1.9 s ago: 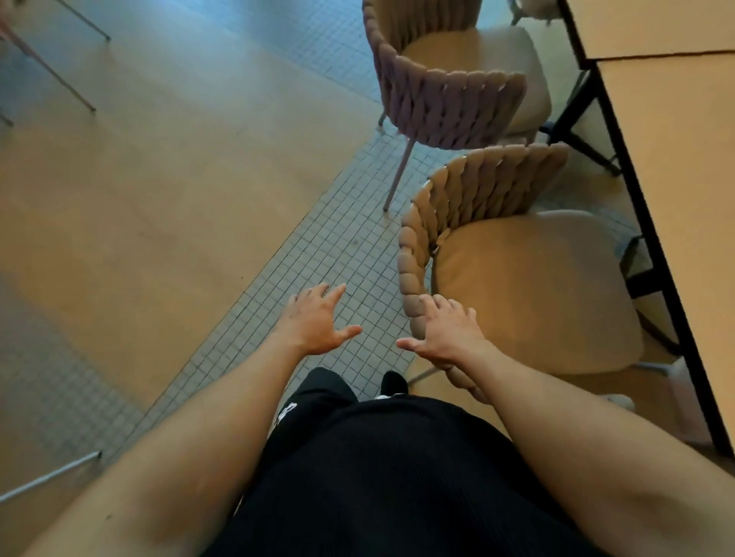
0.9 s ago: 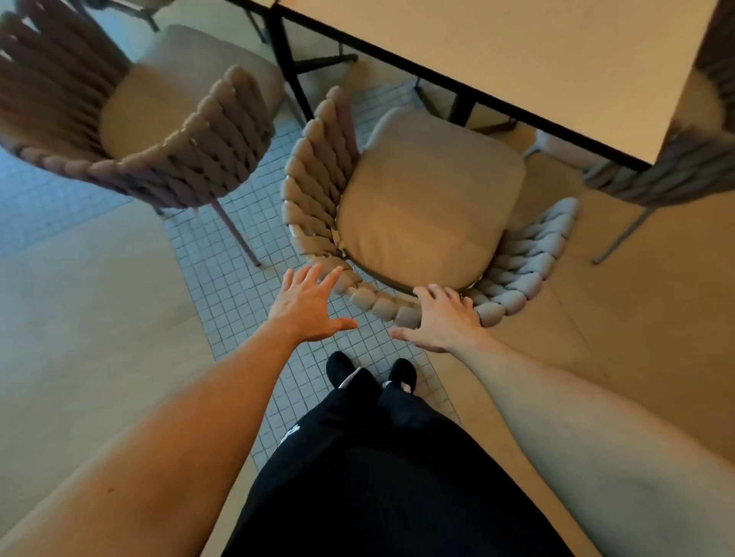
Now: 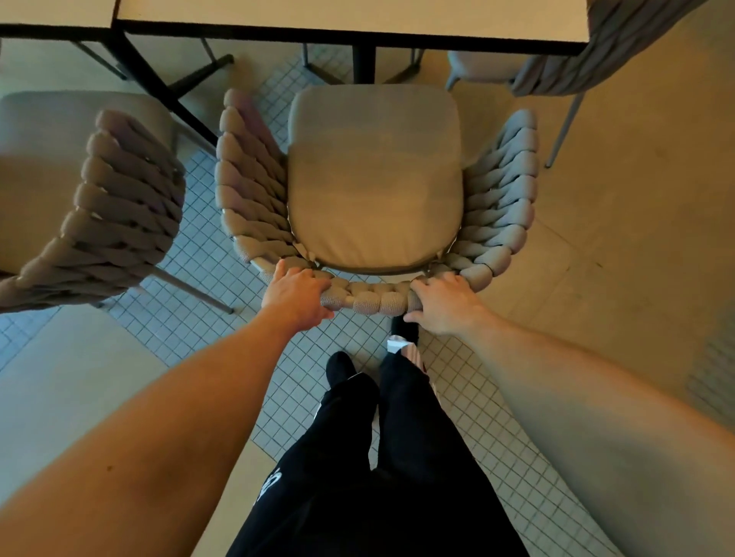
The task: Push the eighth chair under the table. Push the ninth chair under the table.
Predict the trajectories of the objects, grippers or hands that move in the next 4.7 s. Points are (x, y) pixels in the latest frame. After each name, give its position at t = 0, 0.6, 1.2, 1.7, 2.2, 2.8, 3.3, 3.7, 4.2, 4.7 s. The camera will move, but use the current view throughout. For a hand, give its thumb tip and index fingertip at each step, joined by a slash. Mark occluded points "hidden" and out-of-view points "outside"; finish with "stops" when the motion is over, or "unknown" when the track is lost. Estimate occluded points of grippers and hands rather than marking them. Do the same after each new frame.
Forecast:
woven-back taupe chair: (374, 201) (380, 196) (388, 189) (389, 188) (389, 187) (371, 159) stops
left hand: (337, 313)/(332, 283) (338, 300)/(332, 282) (354, 289)/(345, 274) (352, 287)/(348, 270) (356, 271)/(342, 254) (315, 247)/(293, 228) (226, 280)/(188, 269) (112, 326)/(75, 317) (9, 374)/outside outside
right hand: (403, 315)/(416, 288) (408, 306)/(422, 288) (424, 294)/(435, 277) (421, 293)/(435, 278) (403, 274)/(418, 246) (370, 247)/(375, 210) (288, 268)/(284, 229) (183, 303)/(181, 255) (76, 342)/(83, 290) outside/(14, 264)

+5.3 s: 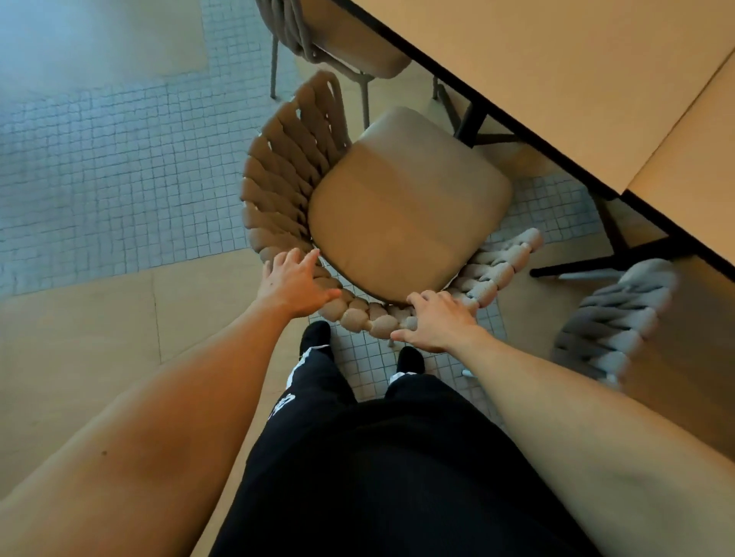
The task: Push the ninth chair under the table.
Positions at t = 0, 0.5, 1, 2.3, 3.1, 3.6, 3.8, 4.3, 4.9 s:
woven-back taupe chair: (385, 212) (387, 219) (389, 230) (450, 222) (457, 216) (457, 220) (457, 220) (467, 198) (467, 198)
left hand: (339, 286)/(315, 244) (273, 224)/(250, 227) (267, 237)/(256, 233) (354, 225)/(337, 217) (366, 214)/(354, 205) (369, 218)/(353, 211) (372, 222)/(354, 216) (365, 191)/(347, 199) (319, 163)/(314, 173)
right hand: (391, 332)/(411, 304) (352, 332)/(381, 321) (348, 338)/(380, 328) (438, 321)/(460, 311) (452, 306)/(473, 301) (454, 309)/(475, 304) (458, 311)/(479, 305) (451, 275)/(474, 260) (417, 224)/(436, 199)

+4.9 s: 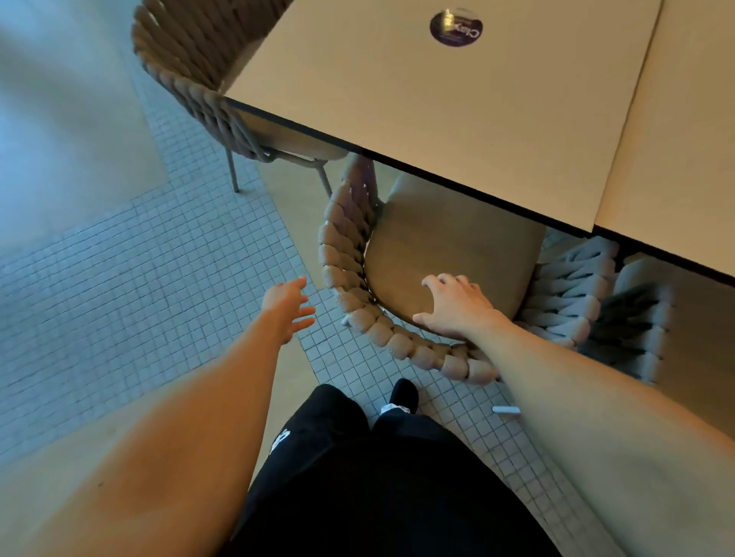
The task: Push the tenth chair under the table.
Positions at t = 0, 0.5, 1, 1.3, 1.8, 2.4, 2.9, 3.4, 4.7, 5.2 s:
woven-back brown chair: (224, 86) (224, 86) (224, 86) (224, 86) (224, 86) (224, 86) (224, 86) (224, 86) (224, 86) (262, 66)
left hand: (305, 280)/(301, 286) (244, 298)/(235, 279) (147, 263)/(133, 247) (116, 243)/(103, 231) (87, 168)/(75, 164) (47, 97)/(39, 98) (6, 36)/(5, 29) outside outside outside
right hand: (413, 314)/(423, 281) (309, 303)/(325, 269) (190, 268)/(214, 233) (157, 244)/(179, 210) (137, 173)/(160, 149) (94, 102)/(124, 88) (50, 47)/(89, 38) outside outside outside/(173, 21)

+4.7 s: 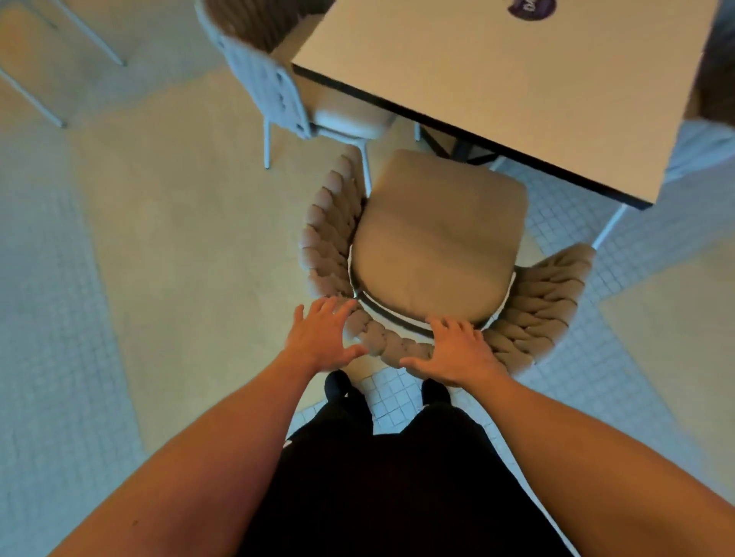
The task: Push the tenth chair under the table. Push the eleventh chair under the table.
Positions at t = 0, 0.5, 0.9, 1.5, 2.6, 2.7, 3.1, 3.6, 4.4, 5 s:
woven-back brown chair: (434, 255) (429, 262) (429, 264) (440, 247) (446, 246) (446, 246) outside stops
left hand: (367, 345)/(353, 297) (376, 358)/(372, 322) (360, 352)/(362, 335) (368, 318)/(366, 311) (390, 313)/(383, 292) (392, 303)/(380, 285) (364, 267)/(353, 255) (255, 232)/(247, 232) (141, 218)/(127, 207) (118, 128)/(106, 121)
right hand: (401, 357)/(431, 317) (408, 374)/(432, 346) (404, 377)/(429, 356) (411, 349)/(435, 333) (418, 342)/(445, 326) (419, 341)/(447, 323) (406, 325)/(434, 302) (313, 271)/(337, 245) (194, 204)/(215, 177) (171, 122)/(193, 108)

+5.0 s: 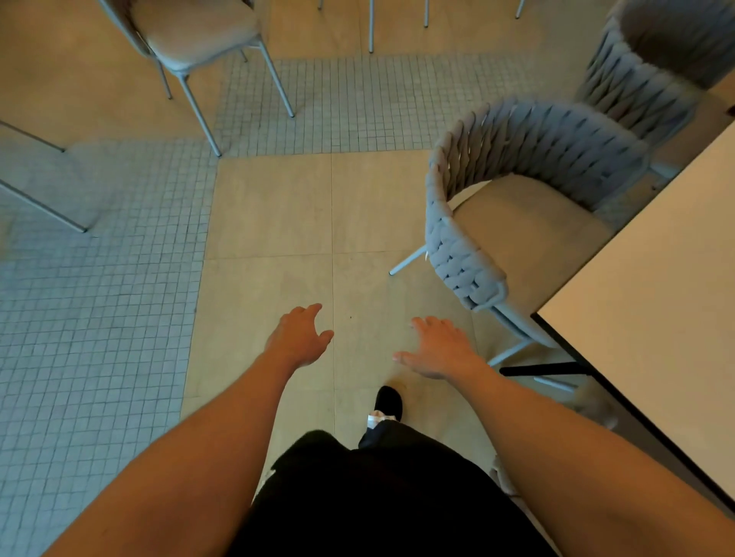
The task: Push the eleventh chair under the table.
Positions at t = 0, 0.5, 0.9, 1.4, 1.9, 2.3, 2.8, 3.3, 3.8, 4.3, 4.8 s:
woven-back grey chair: (528, 218) (528, 218) (528, 218) (528, 218) (528, 218) (528, 218) (528, 218) (519, 211) (508, 220) (517, 240) (514, 250)
left hand: (330, 329)/(316, 302) (315, 230)/(307, 208) (292, 161)/(292, 145) (331, 111)/(338, 97) (402, 77)/(413, 65) (453, 70)/(474, 65) (476, 87)/(508, 96) (465, 105)/(493, 126) (481, 102)/(478, 112) (490, 112)/(489, 122) (489, 111)/(488, 126)
right hand: (393, 352)/(412, 321) (365, 255)/(388, 236) (332, 187)/(360, 179) (359, 143)/(387, 144) (407, 117)/(437, 126) (439, 105)/(468, 127) (453, 100)/(465, 134) (450, 119)/(453, 152) (447, 119)/(445, 145) (457, 129)/(455, 155) (455, 129)/(454, 154)

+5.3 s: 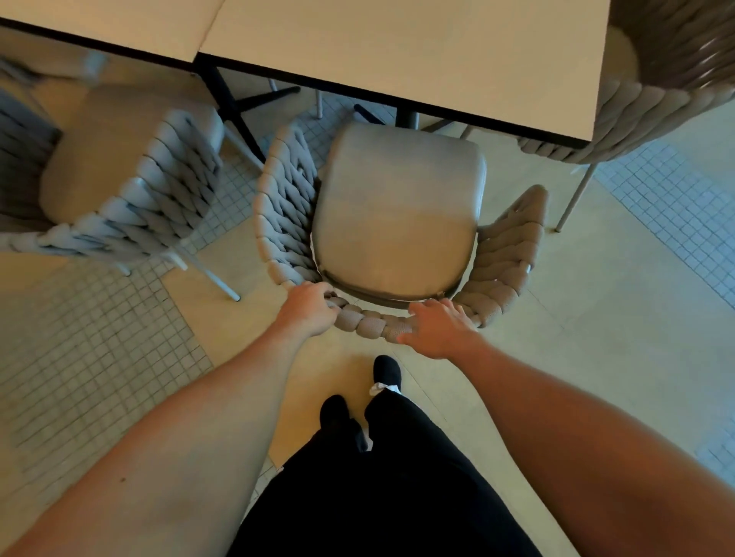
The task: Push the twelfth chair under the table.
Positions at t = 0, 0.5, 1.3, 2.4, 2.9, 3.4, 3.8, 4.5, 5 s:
woven-back grey chair: (394, 227) (398, 197) stops
woven-back grey chair: (109, 172) (109, 172) (109, 172) (109, 172) (109, 172) (124, 178) (123, 189) (136, 195) (165, 164)
left hand: (336, 304)/(331, 288) (276, 302)/(255, 283) (119, 341)/(105, 335) outside outside outside outside outside (2, 180)/(11, 186)
right hand: (396, 333)/(411, 313) (347, 319)/(350, 291) (187, 323)/(193, 286) (9, 248)/(32, 220) outside/(31, 210) (3, 252)/(55, 237) outside/(38, 247) (2, 267)/(46, 258) (62, 221)/(95, 215)

